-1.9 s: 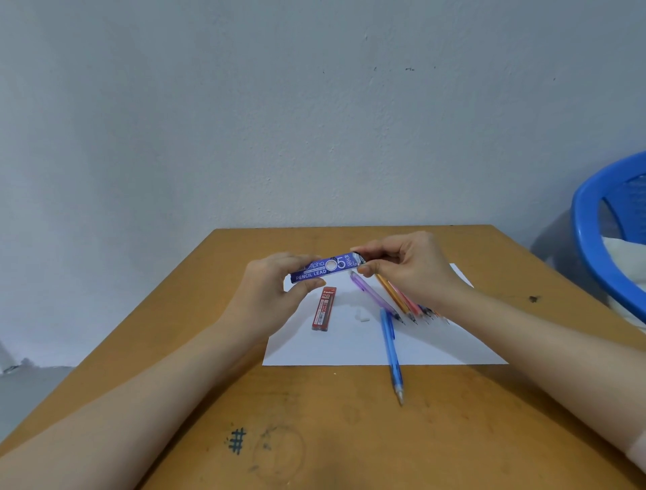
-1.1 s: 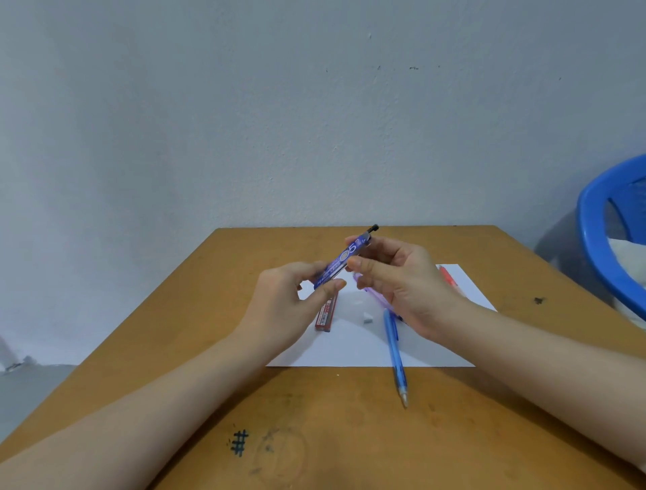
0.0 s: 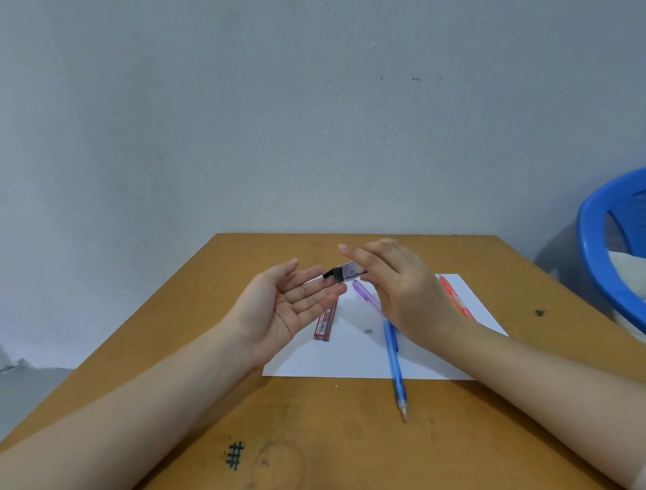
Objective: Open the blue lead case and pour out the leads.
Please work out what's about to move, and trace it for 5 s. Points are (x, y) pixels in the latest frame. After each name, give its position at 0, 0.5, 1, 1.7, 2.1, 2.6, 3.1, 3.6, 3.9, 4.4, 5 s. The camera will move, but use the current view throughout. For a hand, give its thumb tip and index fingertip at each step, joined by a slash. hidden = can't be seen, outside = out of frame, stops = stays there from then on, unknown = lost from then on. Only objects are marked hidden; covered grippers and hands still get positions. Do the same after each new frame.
blue pencil lead case: (354, 270) (355, 269) (369, 258) (365, 265) (357, 267) (364, 266) (361, 263) (359, 264) (361, 261) (367, 256) (367, 262)
thin pencil lead: hidden hidden hidden hidden hidden hidden hidden hidden hidden (333, 262) (320, 276)
left hand: (303, 263)/(329, 274) (301, 259)/(327, 270) (297, 258)/(323, 270) (291, 261)/(332, 276) (288, 259)/(329, 275) (288, 260)/(330, 275) (333, 294)/(331, 279) (330, 283)/(329, 278) (326, 279)/(329, 272) (309, 264)/(312, 262) (282, 244)/(284, 235)
right hand: (367, 275)/(347, 242) (367, 268)/(347, 249) (370, 256)/(351, 239) (370, 262)/(346, 243) (373, 260)/(345, 237) (374, 261)/(343, 247) (376, 257)/(348, 236) (374, 258)/(347, 237) (376, 253)/(352, 233) (376, 257)/(360, 228) (368, 267)/(359, 234)

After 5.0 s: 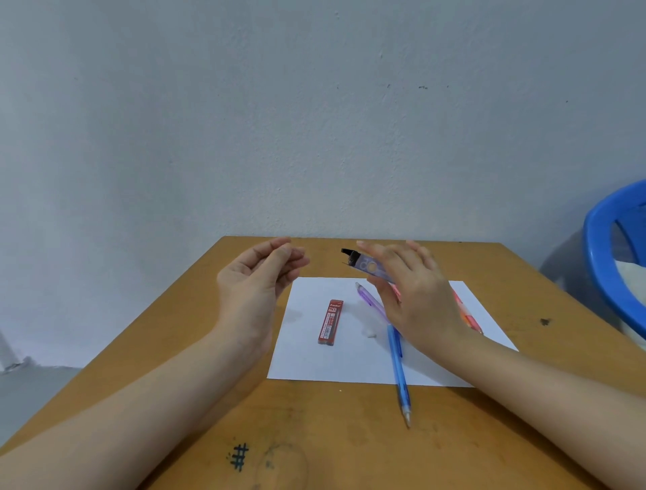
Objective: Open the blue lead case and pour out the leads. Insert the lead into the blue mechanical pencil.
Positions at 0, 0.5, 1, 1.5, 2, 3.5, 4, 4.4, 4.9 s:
blue pencil lead case: (372, 268) (381, 268) (374, 270) (375, 268) (354, 303) (342, 322) stops
thin pencil lead: (325, 280) (314, 291) (316, 298) (314, 297) (314, 296) (313, 296) (316, 297) (317, 297) (314, 292)
light blue mechanical pencil: (399, 373) (399, 373) (399, 373) (399, 373) (399, 373) (399, 373) (399, 373) (403, 366) (376, 311)
left hand: (289, 248)/(291, 240) (302, 260)/(304, 247) (308, 267)/(311, 254) (306, 263)/(308, 251) (305, 263)/(309, 251) (304, 264)/(308, 251) (307, 266)/(311, 253) (308, 267)/(311, 255) (301, 259)/(305, 248)
right hand: (373, 272)/(365, 239) (370, 270)/(369, 227) (366, 271)/(362, 243) (373, 263)/(363, 232) (354, 299)/(352, 266) (342, 305)/(332, 291) (373, 348)/(359, 296) (380, 341)/(367, 298) (360, 292)/(352, 271)

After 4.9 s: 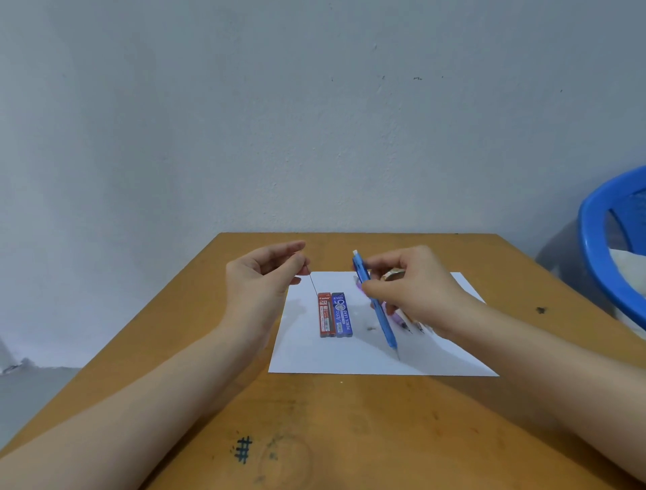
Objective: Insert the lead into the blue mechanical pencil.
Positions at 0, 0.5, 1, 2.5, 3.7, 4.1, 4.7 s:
thin pencil lead: (314, 286) (310, 264) (314, 264) (317, 263) hidden hidden hidden
light blue mechanical pencil: (376, 303) (374, 298) (374, 298) (373, 299) (350, 303) (286, 287) (305, 280)
left hand: (300, 254)/(303, 242) (286, 245)/(287, 237) (290, 246)/(290, 239) (302, 254)/(301, 247) (332, 266)/(331, 260) (295, 239)/(304, 233) (325, 273)/(329, 253)
right hand: (360, 285)/(351, 264) (352, 293)/(341, 265) (352, 296)/(342, 265) (353, 295)/(342, 265) (341, 290)/(339, 257) (364, 298)/(349, 292) (371, 320)/(369, 324)

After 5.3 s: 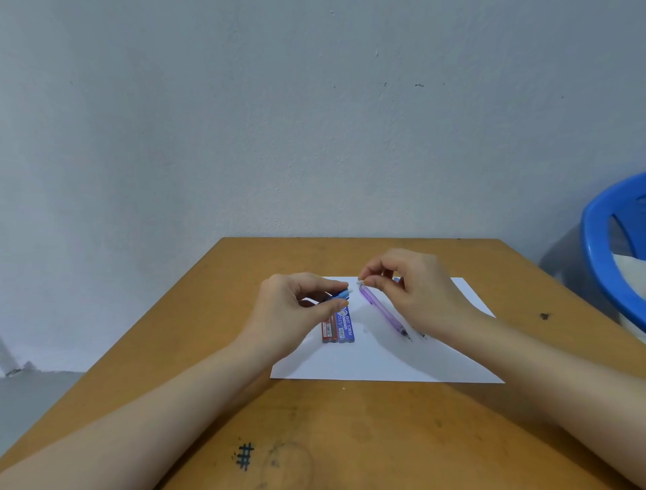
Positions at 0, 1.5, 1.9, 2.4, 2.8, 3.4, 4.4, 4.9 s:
light blue mechanical pencil: (315, 302) (295, 305) (293, 298) (303, 300) (304, 301) (304, 297) (307, 305) (312, 307)
small white pencil eraser: (360, 282) (354, 299) (353, 291) (351, 288) (350, 288) (351, 281) hidden hidden
small clear pencil cap: hidden hidden hidden (367, 326) (361, 318) (359, 275) (353, 284) (352, 290)
left hand: (342, 302)/(349, 286) (334, 308)/(343, 298) (335, 300)/(343, 292) (334, 298)/(340, 289) (335, 299)/(339, 289) (336, 294)/(339, 282) (337, 297)/(334, 295) (344, 300)/(341, 293)
right hand: (367, 277)/(360, 281) (356, 291)/(354, 302) (360, 279)/(352, 292) (364, 325)/(358, 315) (361, 315)/(356, 312) (360, 274)/(357, 270) (354, 281)/(354, 285) (353, 289)/(350, 284)

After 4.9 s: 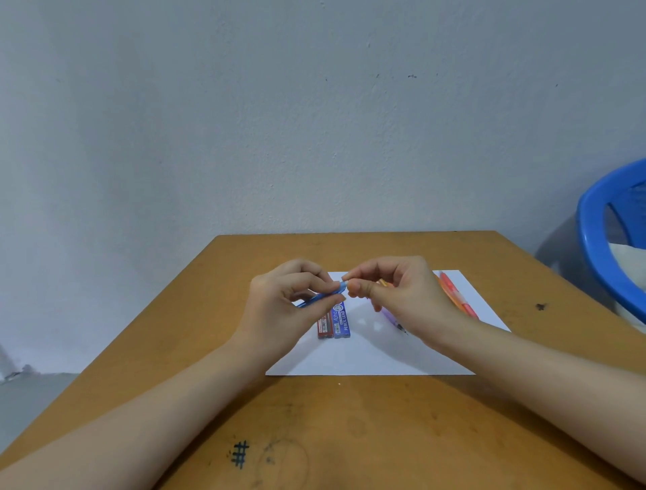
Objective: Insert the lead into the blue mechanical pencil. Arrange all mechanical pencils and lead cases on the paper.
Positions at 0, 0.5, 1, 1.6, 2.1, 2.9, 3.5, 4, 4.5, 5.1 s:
light blue mechanical pencil: (306, 303) (332, 283) (386, 274) (405, 296) (406, 297) (405, 297) (376, 276) (376, 273) (376, 300) (379, 305)
small clear pencil cap: (345, 285) (375, 242) (397, 223) hidden hidden hidden (387, 225) (356, 236) (348, 271) (353, 284)
left hand: (338, 295)/(335, 288) (332, 297)/(343, 264) (367, 304)/(382, 329) (359, 279)/(435, 366) (357, 276)/(436, 365) (359, 276)/(435, 365) (374, 313)/(398, 340) (325, 284)/(341, 285) (309, 302)/(308, 280) (313, 294)/(317, 281)
right hand: (347, 284)/(343, 279) (370, 247)/(363, 248) (389, 228)/(378, 218) (406, 230)/(423, 252) (411, 237)/(427, 255) (410, 233)/(425, 253) (373, 231)/(347, 236) (359, 275)/(365, 249) (363, 297)/(360, 269) (368, 298)/(371, 277)

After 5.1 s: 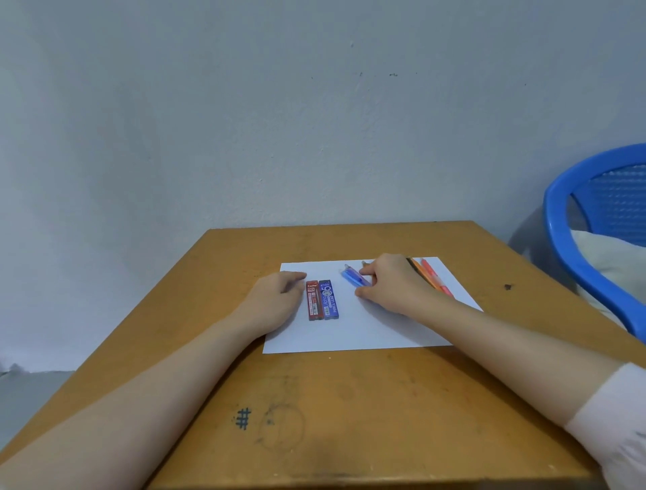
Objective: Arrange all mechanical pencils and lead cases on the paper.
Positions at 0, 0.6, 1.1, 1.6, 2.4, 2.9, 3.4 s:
blue pencil lead case: (328, 300) (325, 299) (311, 295) (310, 299) (310, 304) (310, 304) hidden
red pencil lead case: (314, 300) (309, 305) (297, 303) (322, 309) (322, 309) (322, 309) hidden
light blue mechanical pencil: (364, 289) (359, 296) (359, 296) (364, 301) (338, 297) (323, 304) (324, 313)
purple mechanical pencil: (358, 277) (358, 277) (358, 277) (374, 295) (349, 298) (337, 303) (336, 310)
bunch of colorful mechanical pencils: (426, 276) (426, 276) (422, 288) (429, 287) (414, 298) (402, 301) (400, 301)
left hand: (303, 281)/(307, 270) (331, 317)/(330, 291) (327, 304)/(323, 289) (364, 285)/(353, 270) (347, 293)/(350, 282) (344, 278)/(344, 266) (366, 296)/(362, 268)
right hand: (354, 283)/(357, 264) (373, 262)/(366, 266) (410, 254)/(399, 252) (441, 273)/(434, 260) (403, 291)/(395, 271) (390, 288)/(387, 269) (377, 288)/(371, 267)

